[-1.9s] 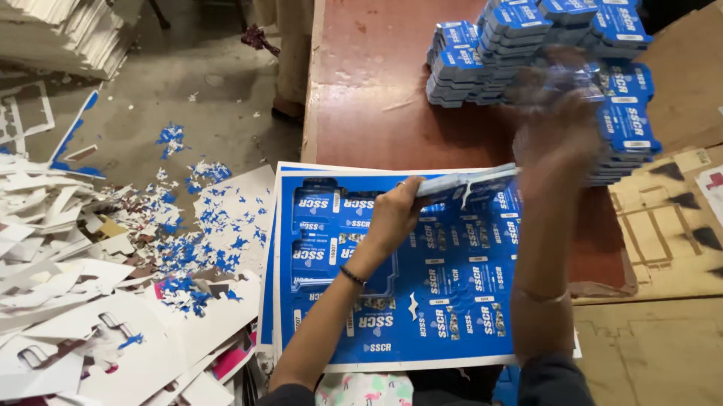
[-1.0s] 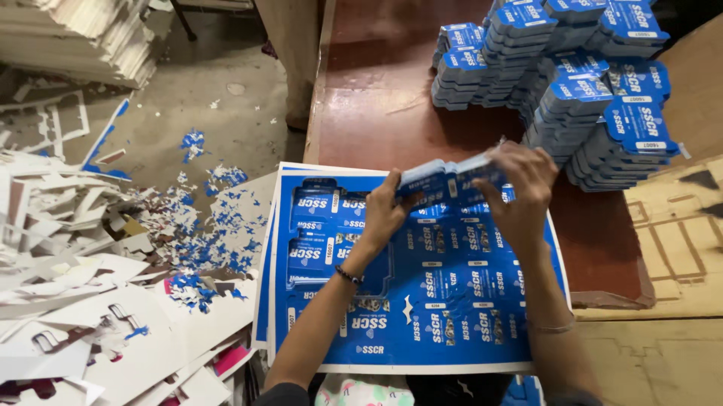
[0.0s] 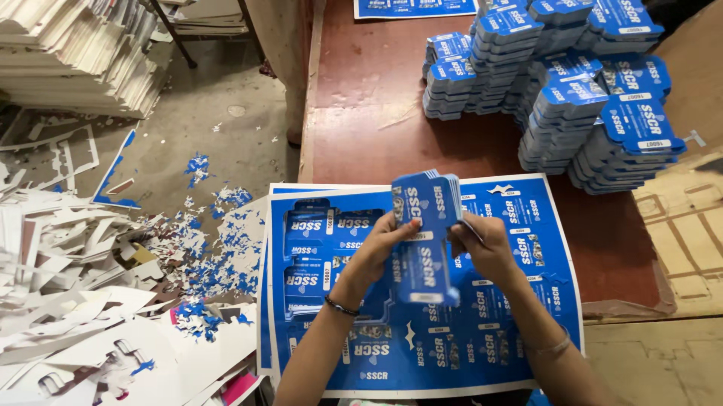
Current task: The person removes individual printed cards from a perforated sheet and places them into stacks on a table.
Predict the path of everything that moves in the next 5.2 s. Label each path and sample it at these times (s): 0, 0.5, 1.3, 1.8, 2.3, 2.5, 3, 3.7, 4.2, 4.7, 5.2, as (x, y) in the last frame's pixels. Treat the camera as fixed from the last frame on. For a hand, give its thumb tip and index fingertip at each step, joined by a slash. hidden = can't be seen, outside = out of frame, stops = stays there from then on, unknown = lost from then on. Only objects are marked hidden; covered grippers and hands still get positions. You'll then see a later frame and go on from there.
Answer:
bunch of large blue cards: (427, 237) (397, 198) (658, 81) (662, 89) (673, 87) (676, 86) (663, 93) (649, 99) (651, 98) (638, 92) (662, 97)
left hand: (419, 221)/(424, 218) (387, 188)/(391, 185) (438, 217)/(429, 205) (442, 217)/(431, 204) (514, 144)/(504, 114) (543, 128)/(533, 93) (570, 89)/(544, 103) (573, 78)/(550, 84) (574, 91)/(551, 83) (575, 82)/(548, 77) (548, 84)/(519, 97)
right hand: (457, 227)/(456, 241) (453, 249)/(448, 208) (705, 104)/(698, 106) (663, 124)/(694, 109) (621, 119)/(614, 117) (607, 123)/(601, 123) (697, 87)/(689, 104) (663, 73)/(658, 75) (638, 74)/(677, 58) (636, 62)/(668, 40) (686, 141)/outside

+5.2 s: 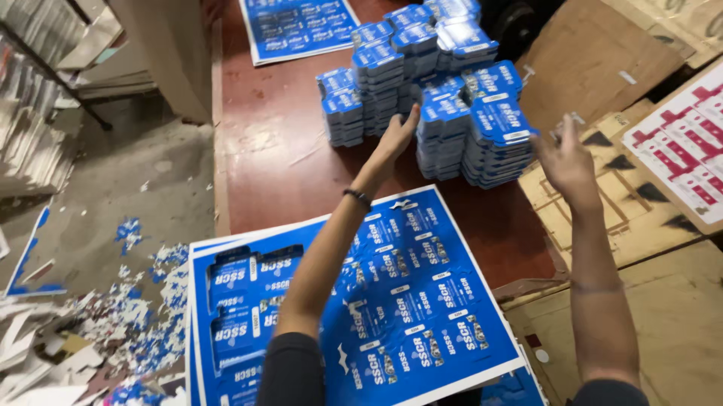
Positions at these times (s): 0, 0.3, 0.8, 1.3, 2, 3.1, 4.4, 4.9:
bunch of large blue cards: hidden hidden (271, 400) (271, 400) (257, 373) (463, 330) (343, 270) (358, 287)
batch of blue perforated sheets: (345, 310) (345, 310) (345, 310) (329, 315) (338, 295) (353, 270) (350, 299) (350, 299)
left hand: (418, 108)/(404, 120) (280, 220)/(293, 217) (190, 405)/outside outside (208, 294)/(198, 299) (227, 256)/(204, 252) (328, 283)/(307, 272) (329, 300)/(316, 289)
right hand: (533, 138)/(568, 117) (475, 198)/(480, 181) (239, 371)/(242, 353) (227, 380)/(243, 356) (209, 352)/(229, 340) (359, 294)/(361, 299) (361, 291)/(359, 260) (360, 281)/(351, 276)

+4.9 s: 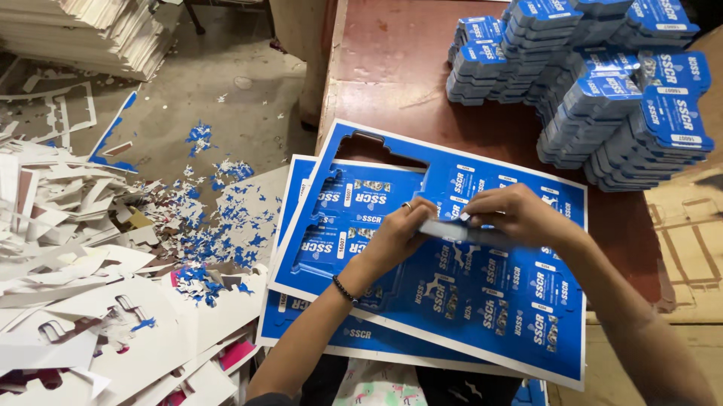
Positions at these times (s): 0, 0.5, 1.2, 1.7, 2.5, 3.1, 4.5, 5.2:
bunch of large blue cards: (463, 231) (441, 219) (475, 199) (584, 144) outside (702, 81) (664, 104) (666, 93)
left hand: (437, 232)/(431, 217) (438, 224)/(433, 200) (456, 195)/(442, 175) (466, 182)/(454, 173) (467, 197)/(455, 184) (471, 196)/(457, 187) (469, 195)/(453, 188) (432, 164)/(431, 167)
right hand: (474, 223)/(465, 216) (443, 192)/(420, 146) (520, 213)/(516, 195) (638, 173)/(640, 159) outside (701, 29)/(691, 16) (642, 61)/outside (494, 167)/(504, 156)

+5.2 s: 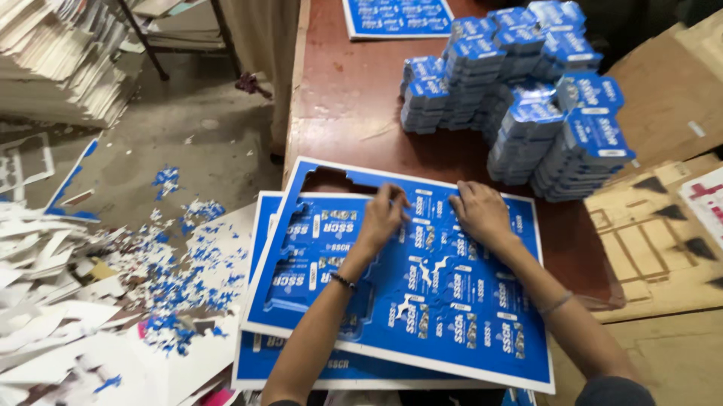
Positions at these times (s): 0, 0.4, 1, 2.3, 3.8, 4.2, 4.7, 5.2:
bunch of small blue cards: (423, 220) (423, 220) (426, 221) (429, 235) (426, 227) (416, 228) (413, 241) (411, 251)
left hand: (400, 193)/(399, 195) (374, 201)/(375, 208) (416, 204)/(414, 202) (398, 214)/(417, 209) (411, 211)/(411, 205) (399, 201)/(401, 195) (382, 202)/(402, 201) (389, 247)/(408, 216)
right hand: (457, 193)/(465, 182) (451, 198)/(460, 192) (451, 171)/(462, 176) (452, 165)/(460, 189) (494, 187)/(491, 189) (427, 192)/(426, 195) (399, 183)/(402, 206) (394, 192)/(394, 213)

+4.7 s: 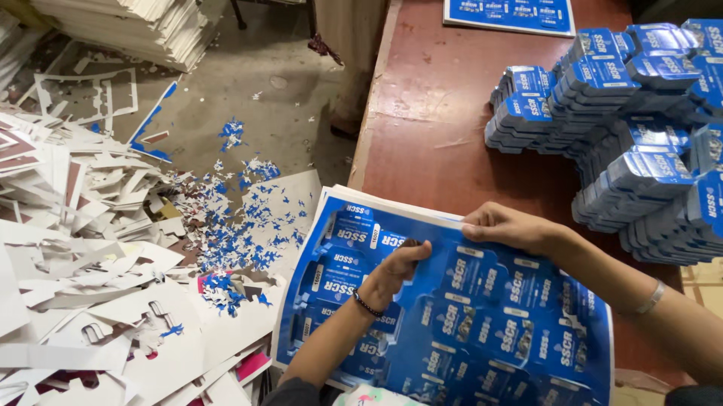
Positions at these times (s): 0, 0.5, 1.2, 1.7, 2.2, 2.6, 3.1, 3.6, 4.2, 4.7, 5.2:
bunch of small blue cards: (461, 295) (457, 307) (453, 283) (445, 287) (441, 279) (445, 286) (445, 302) (468, 290) (462, 269) (451, 285) (448, 307)
batch of blue perforated sheets: (446, 307) (436, 318) (439, 306) (430, 314) (428, 307) (436, 308) (431, 301) (440, 310) stops
left hand: (434, 240)/(457, 238) (433, 295)/(461, 259) (438, 236)/(456, 238) (421, 208)/(440, 232) (419, 214)/(423, 236) (418, 221)/(430, 240) (425, 218)/(433, 240) (495, 311)/(508, 249) (486, 276)/(491, 258) (479, 292)/(474, 265) (475, 311)/(478, 284)
right hand: (459, 230)/(457, 249) (451, 238)/(446, 255) (447, 242)/(482, 241) (430, 244)/(454, 248) (423, 233)/(447, 239) (456, 268)/(469, 283) (467, 277)/(480, 296) (533, 301)/(493, 279) (489, 288)/(490, 242) (456, 292)/(459, 255) (449, 312)/(445, 296)

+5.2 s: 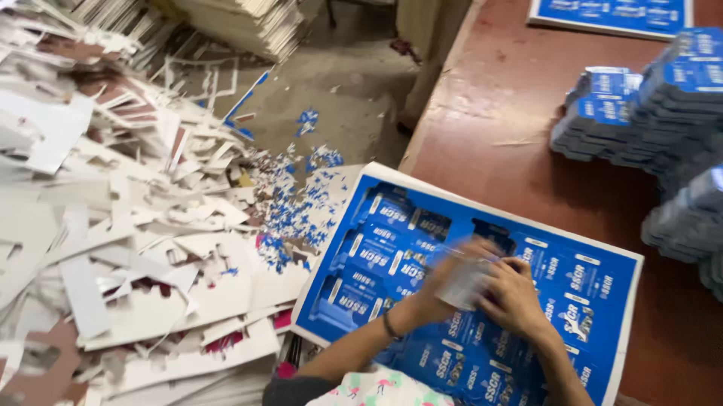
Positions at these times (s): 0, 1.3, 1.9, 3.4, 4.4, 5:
bunch of small blue cards: (463, 280) (503, 315) (397, 221) (564, 309) (606, 298) (609, 295)
left hand: (491, 290)/(496, 260) (523, 326)/(539, 295) (363, 209)/(384, 193) (436, 304)/(436, 293) (448, 303)/(445, 297) (457, 303)/(449, 300)
right hand: (474, 299)/(473, 284) (459, 322)/(460, 290) (448, 287)/(461, 293) (562, 325)/(570, 325) (619, 320)/(598, 306) (620, 321)/(596, 297)

